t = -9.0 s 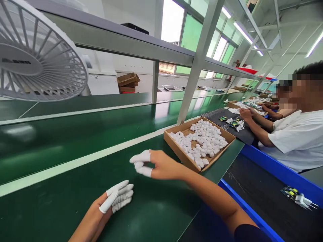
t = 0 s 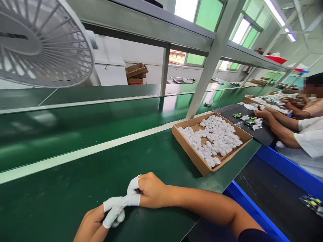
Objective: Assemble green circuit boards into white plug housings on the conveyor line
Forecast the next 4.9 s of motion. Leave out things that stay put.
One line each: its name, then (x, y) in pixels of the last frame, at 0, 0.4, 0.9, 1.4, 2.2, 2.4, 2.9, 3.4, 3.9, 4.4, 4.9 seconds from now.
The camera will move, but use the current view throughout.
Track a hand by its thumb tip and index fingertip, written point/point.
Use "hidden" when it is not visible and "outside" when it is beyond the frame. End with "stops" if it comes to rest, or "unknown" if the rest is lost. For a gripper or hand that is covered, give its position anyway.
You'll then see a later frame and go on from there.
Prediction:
green circuit board with yellow transformer and white plug: hidden outside outside outside (107, 204) (114, 209) (103, 204) (97, 203) (102, 208) (100, 210) (99, 212)
small white pad: hidden (123, 203) (116, 200) (118, 196) (139, 170) (133, 172) (118, 193) (118, 194) (119, 194) (119, 196) (122, 195)
right hand: (122, 205)/(132, 200) (124, 191)/(119, 208) (120, 199)/(117, 198) (124, 199)/(121, 190) (144, 169)/(142, 155) (141, 176)/(133, 164) (131, 193)/(112, 187) (131, 193)/(110, 192) (130, 194)/(111, 194) (132, 195)/(110, 200) (127, 196)/(114, 195)

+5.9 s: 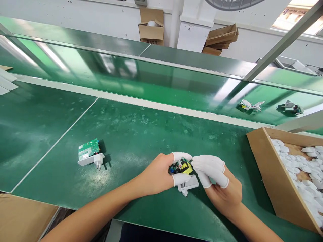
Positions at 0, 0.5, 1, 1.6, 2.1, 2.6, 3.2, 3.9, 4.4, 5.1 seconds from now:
green circuit board with yellow transformer and white plug: (181, 170) (180, 167) (182, 169) (180, 168) (180, 164) (183, 155) (182, 162) (187, 170) (184, 164) (186, 181)
small white pad: hidden hidden hidden hidden (194, 158) (191, 148) (195, 160) (198, 164) (196, 162) hidden
left hand: (190, 179)/(194, 163) (188, 173)/(190, 157) (189, 176)/(193, 159) (189, 174)/(190, 156) (189, 168)/(190, 153) (186, 166)/(180, 136) (184, 169)/(187, 146) (192, 186)/(191, 149) (189, 179)/(184, 142) (193, 209)/(191, 157)
right hand: (201, 171)/(194, 166) (200, 174)/(192, 166) (200, 170)/(195, 161) (197, 174)/(191, 166) (199, 169)/(196, 150) (197, 162)/(192, 146) (201, 177)/(191, 170) (200, 174)/(193, 178) (200, 166)/(194, 159) (208, 188)/(204, 188)

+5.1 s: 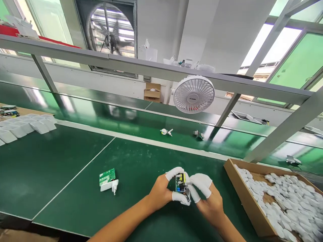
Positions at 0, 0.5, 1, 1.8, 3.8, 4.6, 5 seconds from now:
green circuit board with yellow transformer and white plug: (181, 184) (186, 191) (183, 185) (183, 184) (185, 195) (181, 187) (182, 185)
small white pad: hidden hidden hidden (189, 184) hidden (188, 189) (188, 191)
left hand: (187, 204)/(183, 170) (190, 209)/(187, 175) (189, 201)/(185, 169) (189, 203)/(185, 166) (185, 212)/(184, 187) (181, 178)/(185, 176) (187, 187)/(187, 179)
right hand: (193, 188)/(189, 181) (197, 197)/(192, 193) (193, 192)/(189, 186) (193, 192)/(190, 178) (192, 197)/(193, 191) (183, 197)/(184, 174) (182, 198)/(182, 174)

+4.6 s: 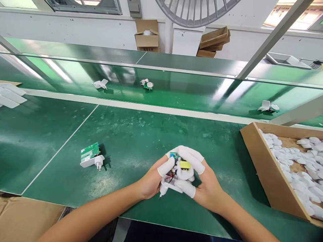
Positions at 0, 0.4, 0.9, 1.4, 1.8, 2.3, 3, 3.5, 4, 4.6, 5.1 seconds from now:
small white pad: (185, 173) (185, 175) (192, 177) (186, 174) (182, 172) (186, 171) (193, 173) (181, 173) (183, 168) (187, 172) (182, 173)
left hand: (175, 159)/(184, 150) (184, 170)/(187, 155) (186, 179)/(188, 161) (188, 191)/(185, 166) (175, 153)/(187, 157) (182, 172)/(190, 158) (183, 175)/(183, 149) (177, 159)/(185, 151) (181, 164)/(186, 156) (187, 176)/(188, 162) (183, 170)/(187, 154)
right hand: (178, 181)/(180, 154) (176, 182)/(177, 153) (181, 181)/(180, 158) (179, 181)/(175, 162) (180, 180)/(176, 163) (189, 181)/(187, 152) (186, 182)/(180, 162) (181, 184)/(175, 163) (184, 180)/(178, 158) (189, 170)/(179, 151) (189, 170)/(180, 153)

